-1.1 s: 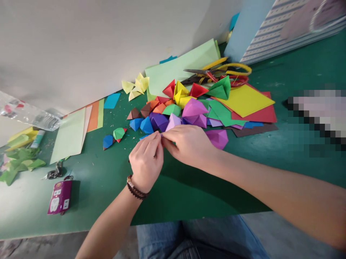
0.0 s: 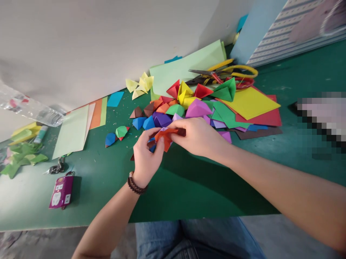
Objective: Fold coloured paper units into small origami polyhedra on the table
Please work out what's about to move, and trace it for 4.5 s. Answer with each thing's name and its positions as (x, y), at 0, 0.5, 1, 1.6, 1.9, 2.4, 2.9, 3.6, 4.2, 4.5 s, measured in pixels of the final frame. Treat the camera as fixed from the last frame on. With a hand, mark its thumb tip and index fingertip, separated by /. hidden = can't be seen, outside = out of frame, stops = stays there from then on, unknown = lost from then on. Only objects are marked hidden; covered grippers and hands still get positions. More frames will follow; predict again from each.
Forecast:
lilac and orange origami piece: (164, 138) (163, 133) (162, 138) (160, 138) (157, 134) (161, 135) (157, 137) (164, 141) (161, 147) (162, 150)
left hand: (161, 139)/(162, 130) (163, 135)/(168, 141) (158, 140)/(161, 158) (158, 143)/(153, 159) (154, 138)/(152, 156) (159, 140)/(158, 158) (148, 133)/(160, 146) (163, 150)/(167, 149) (155, 149)/(159, 149) (158, 155)/(158, 153)
right hand: (171, 134)/(165, 135) (170, 131)/(167, 131) (170, 135)/(166, 136) (167, 135)/(163, 134) (166, 137)/(157, 133) (171, 137)/(158, 129) (174, 135)/(154, 137) (163, 137)/(159, 130) (163, 139)/(158, 130) (162, 142)/(153, 133)

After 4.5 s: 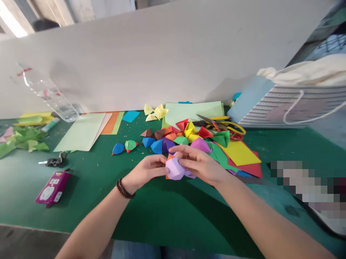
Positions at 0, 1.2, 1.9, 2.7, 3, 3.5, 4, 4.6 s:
lilac and orange origami piece: (175, 168) (173, 168) (176, 166) (175, 166) (176, 167) (177, 168) (176, 150) (168, 152)
left hand: (172, 170)/(170, 169) (174, 163)/(167, 166) (174, 164)/(172, 167) (174, 166)/(173, 167) (175, 167)/(171, 169) (173, 166)/(169, 167) (166, 152)/(161, 153) (166, 161)/(159, 171)
right hand: (177, 161)/(169, 152) (174, 157)/(167, 159) (175, 156)/(173, 161) (176, 162)/(173, 161) (176, 163)/(174, 163) (175, 163)/(173, 162) (183, 153)/(177, 155) (180, 161)/(177, 155)

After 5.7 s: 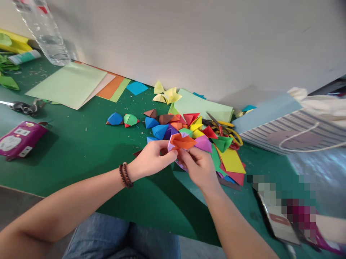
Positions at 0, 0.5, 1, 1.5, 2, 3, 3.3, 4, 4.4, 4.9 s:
lilac and orange origami piece: (181, 142) (176, 144) (176, 145) (175, 144) (175, 144) (170, 144) (156, 142) (159, 143) (157, 144) (155, 149)
left hand: (177, 152)/(179, 158) (176, 146)/(174, 148) (176, 146)/(177, 144) (174, 146)/(169, 149) (173, 145)/(170, 147) (170, 142)/(163, 156) (164, 140)/(155, 155) (174, 143)/(162, 155) (173, 145)/(162, 155) (184, 172)/(180, 145)
right hand: (177, 149)/(180, 162) (174, 152)/(179, 165) (175, 155)/(178, 166) (173, 152)/(175, 163) (169, 154)/(171, 161) (178, 148)/(182, 160) (178, 149)/(183, 162) (198, 142)/(189, 142) (197, 145)/(193, 153) (199, 155)/(191, 153)

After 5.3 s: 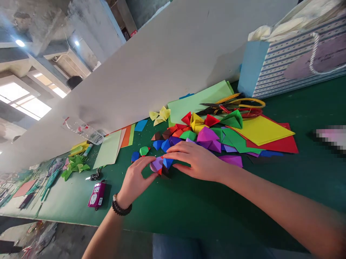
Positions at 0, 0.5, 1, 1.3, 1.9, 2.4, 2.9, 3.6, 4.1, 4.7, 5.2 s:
lilac and orange origami piece: (157, 165) (136, 172) (138, 167) stops
dark purple folded paper unit: (175, 141) (175, 141) (175, 141) (175, 141) (175, 141) (175, 141) (179, 146) (180, 137) (157, 154) (146, 152) (159, 166)
left hand: (156, 172)/(157, 159) (131, 177)/(136, 169) (137, 172)/(135, 161) (140, 162)/(140, 153) (170, 177)/(166, 164) (161, 160)/(159, 161) (158, 158)/(159, 156) (165, 165)/(168, 163) (156, 157)/(160, 158) (149, 155)/(150, 156) (161, 172)/(165, 168)
right hand: (175, 164)/(164, 159) (175, 162)/(166, 159) (178, 156)/(168, 153) (193, 141)/(183, 146) (195, 132)/(191, 128) (187, 137)/(187, 135) (182, 150)/(176, 142) (177, 142)/(181, 133) (160, 145)/(161, 139) (170, 136)/(167, 132) (171, 140)/(164, 137)

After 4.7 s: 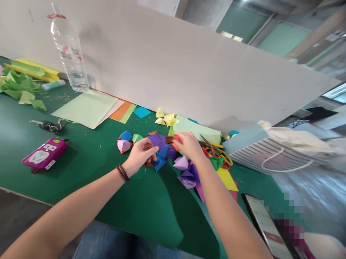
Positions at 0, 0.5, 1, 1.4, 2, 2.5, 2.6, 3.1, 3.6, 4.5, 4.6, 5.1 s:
dark purple folded paper unit: (157, 142) (173, 165) (169, 155) (164, 148) (155, 139) (162, 147) (165, 147) (174, 163) (186, 153) (177, 158) stops
brown folded paper unit: (169, 140) (165, 141) (165, 140) (166, 140) (168, 140) (175, 155) (169, 163) (169, 165) (169, 167) (168, 160) (168, 160) (168, 156)
left hand: (160, 147)/(155, 148) (176, 173)/(170, 169) (168, 161)/(163, 154) (162, 150)/(156, 146) (152, 142)/(148, 139) (159, 146)/(156, 149) (160, 146)/(156, 151) (180, 170)/(174, 168) (166, 172)/(169, 162) (175, 155)/(169, 145) (176, 157)/(170, 144) (179, 164)/(173, 145)
right hand: (174, 140)/(171, 135) (168, 143)/(163, 137) (172, 141)/(168, 135) (179, 148)/(175, 141) (170, 142)/(165, 138) (180, 161)/(177, 151) (174, 167)/(170, 160) (179, 171)/(175, 165) (189, 160)/(190, 151) (182, 161)/(178, 153) (181, 162)/(177, 154) (179, 163)/(176, 155)

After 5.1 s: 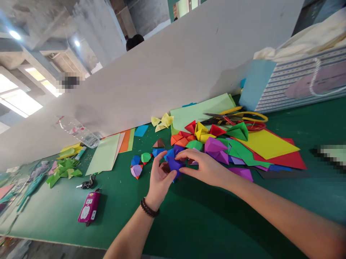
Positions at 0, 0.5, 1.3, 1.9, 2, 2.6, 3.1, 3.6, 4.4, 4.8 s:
dark purple folded paper unit: (174, 165) (176, 165) (175, 166) (175, 175) (176, 173) (175, 167) (173, 166) (170, 170) (172, 172) (175, 175)
brown folded paper unit: (165, 168) (168, 168) (171, 170) (181, 164) (182, 165) (181, 160) (184, 150) (178, 167) (176, 168) (174, 166)
left hand: (178, 170)/(167, 154) (173, 173)/(170, 156) (176, 169)/(173, 164) (174, 165)/(175, 160) (174, 166)/(175, 161) (177, 167)/(176, 161) (175, 167)/(172, 162) (176, 172)/(179, 163) stops
right hand: (180, 168)/(175, 161) (180, 164)/(173, 159) (181, 168)/(172, 162) (185, 160)/(178, 154) (187, 162)/(178, 154) (188, 153)/(185, 154) (191, 145)/(190, 146) (185, 161)/(185, 162) (183, 166)/(178, 161) (182, 166)/(178, 164)

